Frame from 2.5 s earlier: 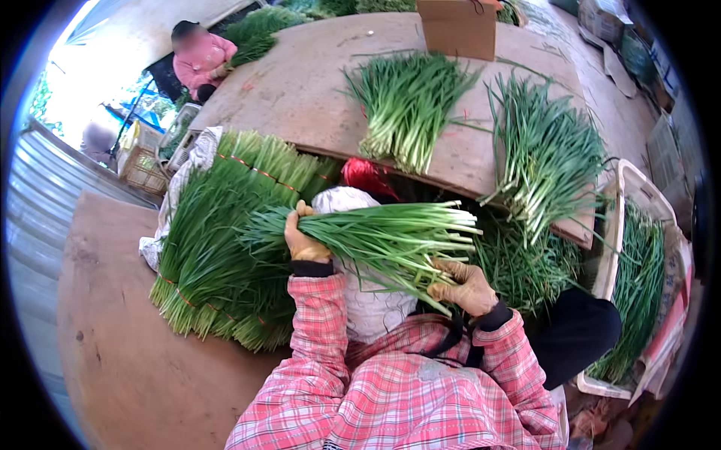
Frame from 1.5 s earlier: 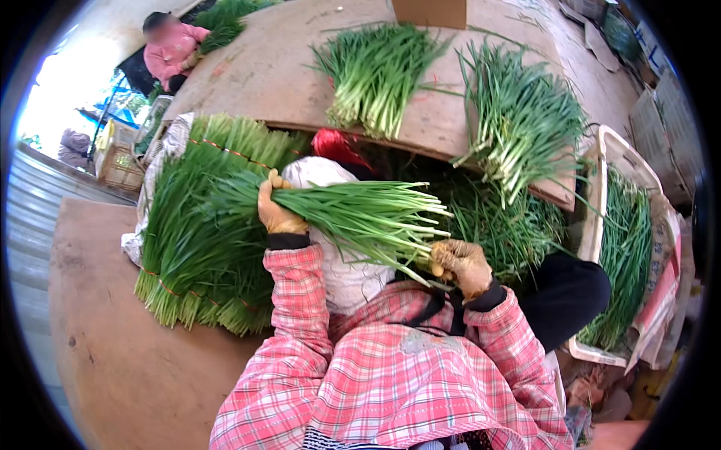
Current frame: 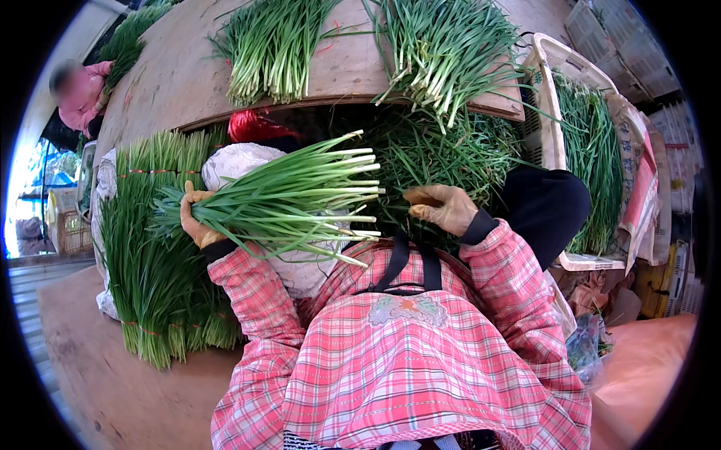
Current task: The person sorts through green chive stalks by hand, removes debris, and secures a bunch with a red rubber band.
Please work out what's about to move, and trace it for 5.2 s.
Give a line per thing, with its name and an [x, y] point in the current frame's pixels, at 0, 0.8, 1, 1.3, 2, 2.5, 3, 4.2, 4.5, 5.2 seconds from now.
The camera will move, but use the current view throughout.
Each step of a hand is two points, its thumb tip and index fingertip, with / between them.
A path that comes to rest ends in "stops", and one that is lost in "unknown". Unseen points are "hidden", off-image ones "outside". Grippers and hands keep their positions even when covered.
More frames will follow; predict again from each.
bunch of green chives: [274, 200] [268, 184] [265, 189] [268, 187] [271, 196] [277, 197] [263, 177] [267, 182] [267, 184] [273, 197]
left hand: [187, 197]/[189, 180] [186, 195]/[190, 182] [185, 202]/[188, 190] [190, 198]/[192, 186] [194, 191]/[198, 182] [193, 192]/[196, 181] [187, 205]/[191, 195] [189, 208]/[193, 197] [191, 205]/[197, 198] [196, 212]/[199, 197]
right hand: [413, 212]/[410, 192] [317, 185]/[314, 178] [390, 175]/[394, 172] [404, 180]/[406, 168] [367, 169]/[373, 167] [471, 206]/[475, 209] [434, 157]/[426, 170] [460, 181]/[467, 173] [359, 168]/[363, 148] [208, 42]/[211, 36]

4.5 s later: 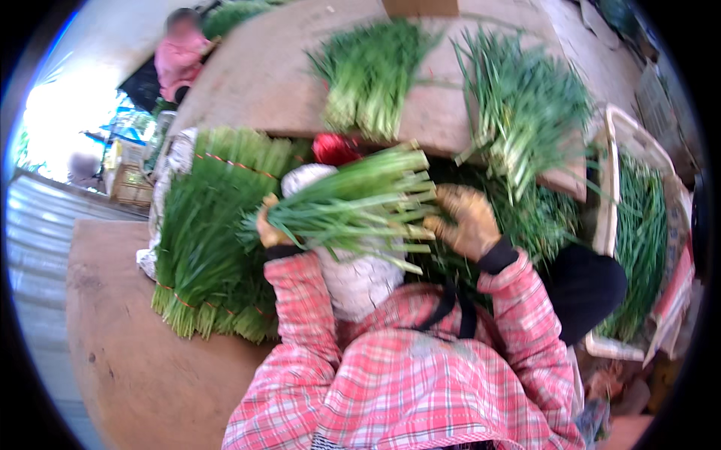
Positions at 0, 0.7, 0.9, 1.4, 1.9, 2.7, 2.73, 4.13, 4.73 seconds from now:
bunch of green chives: [341, 206] [345, 220] [343, 223] [350, 209] [345, 209] [344, 205] stops
right hand: [434, 219]/[441, 201] [321, 63]/[324, 58] [429, 158]/[423, 150] [422, 253]/[426, 239] [441, 236]/[446, 229] [431, 213]/[430, 213] [442, 212]/[440, 212] [423, 199]/[416, 182] [400, 218]/[398, 206]

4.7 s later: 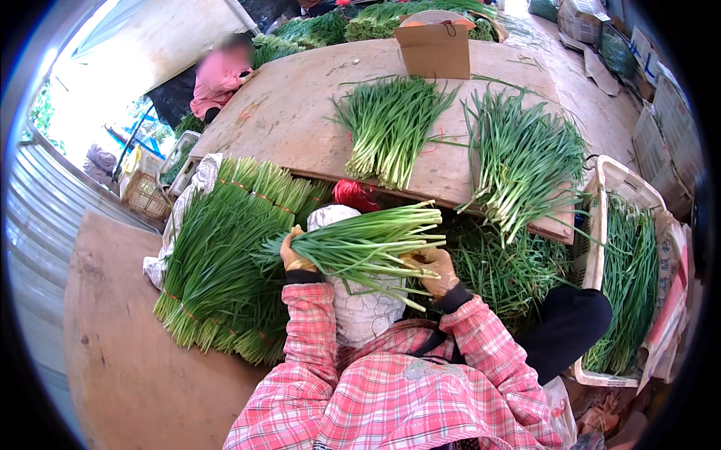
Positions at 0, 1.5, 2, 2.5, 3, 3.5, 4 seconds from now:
right hand: [402, 259]/[401, 248] [414, 267]/[405, 279] [411, 292]/[419, 292] [460, 287]/[467, 278] [425, 304]/[422, 303] [491, 306]/[486, 309] [417, 294]/[424, 282]

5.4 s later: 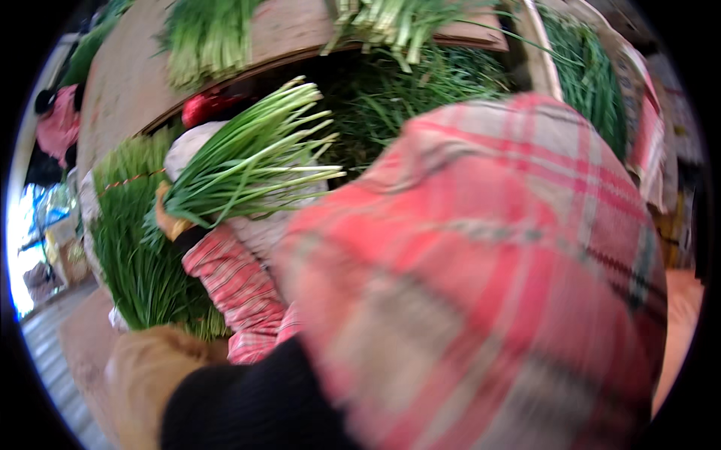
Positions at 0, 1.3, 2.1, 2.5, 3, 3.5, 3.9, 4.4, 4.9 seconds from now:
bunch of green chives: [239, 163] [247, 164] [249, 163] [247, 161] [246, 167] [245, 162] [241, 157] [233, 175] [235, 181]
left hand: [162, 189]/[167, 187] [168, 188]/[168, 177] [168, 192]/[170, 180] [171, 190]/[171, 181] [172, 192]/[173, 182] [174, 187]/[174, 180] [159, 180]/[159, 168] [159, 184]/[161, 172] [157, 199]/[159, 185]
right hand: [274, 314]/[267, 303] [346, 253]/[330, 238] [340, 182]/[332, 177] [422, 146]/[421, 142] [327, 188]/[323, 185] [347, 171]/[338, 140] [410, 162]/[415, 159] [487, 101]/[488, 100] [497, 109]/[498, 108]

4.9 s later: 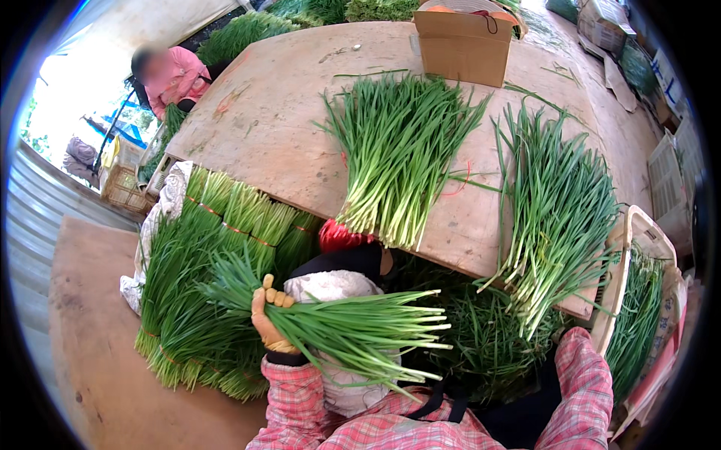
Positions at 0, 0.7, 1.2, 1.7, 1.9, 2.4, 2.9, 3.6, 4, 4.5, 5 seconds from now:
bunch of green chives: [340, 326] [339, 323] [341, 319] [339, 323] [350, 318] [341, 295] [345, 288] [348, 275] [350, 278] [339, 272] [345, 279]
left hand: [258, 288]/[266, 276] [267, 283]/[276, 272] [273, 282]/[282, 270] [275, 283]/[284, 270] [274, 280]/[283, 267] [260, 272]/[262, 279] [261, 273]/[266, 260] [259, 272]/[268, 268] [264, 274]/[271, 270] [272, 264]/[277, 263] [264, 274]/[277, 272]
right hand: [552, 329]/[553, 327] [538, 314]/[538, 311] [540, 310]/[541, 308] [555, 315]/[556, 314] [544, 331]/[547, 328] [441, 376]/[436, 371] [411, 331]/[407, 328] [369, 356]/[360, 343] [437, 389]/[430, 388] [475, 386]/[483, 374] [368, 367]/[371, 358]

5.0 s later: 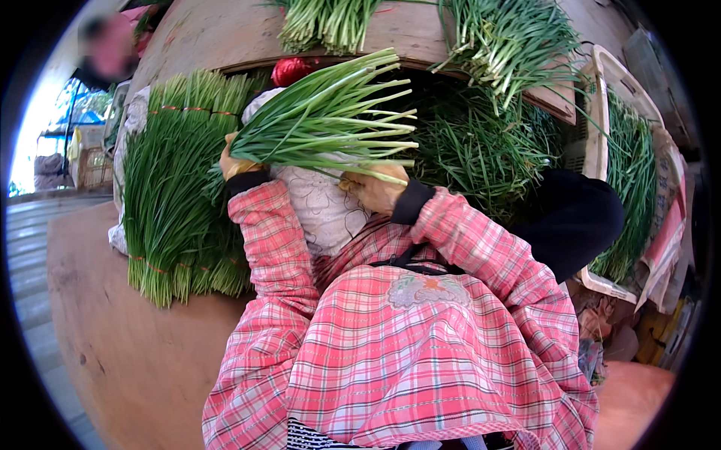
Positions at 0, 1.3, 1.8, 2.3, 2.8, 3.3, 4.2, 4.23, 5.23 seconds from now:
bunch of green chives: [311, 121] [308, 155] [310, 139] [313, 138] [288, 141] [296, 156] [286, 209] [283, 211] [281, 179]
white patterned cloth: [315, 193] [315, 193] [315, 193] [315, 193] [315, 193] [315, 193] [315, 193] [315, 193] [294, 119]
left hand: [229, 134]/[242, 132] [222, 145]/[228, 141] [230, 142]/[241, 135] [225, 143]/[242, 134] [212, 146]/[222, 140] [216, 147]/[223, 149] [211, 152]/[228, 130] [211, 151]/[231, 130] [216, 133]/[222, 137]
right hand: [346, 191]/[348, 184] [430, 209]/[435, 208] [414, 141]/[415, 134] [351, 142]/[351, 130] [348, 107]/[341, 104] [439, 198]/[441, 197] [373, 144]/[374, 135] [362, 140]/[363, 124] [350, 89]/[350, 93]

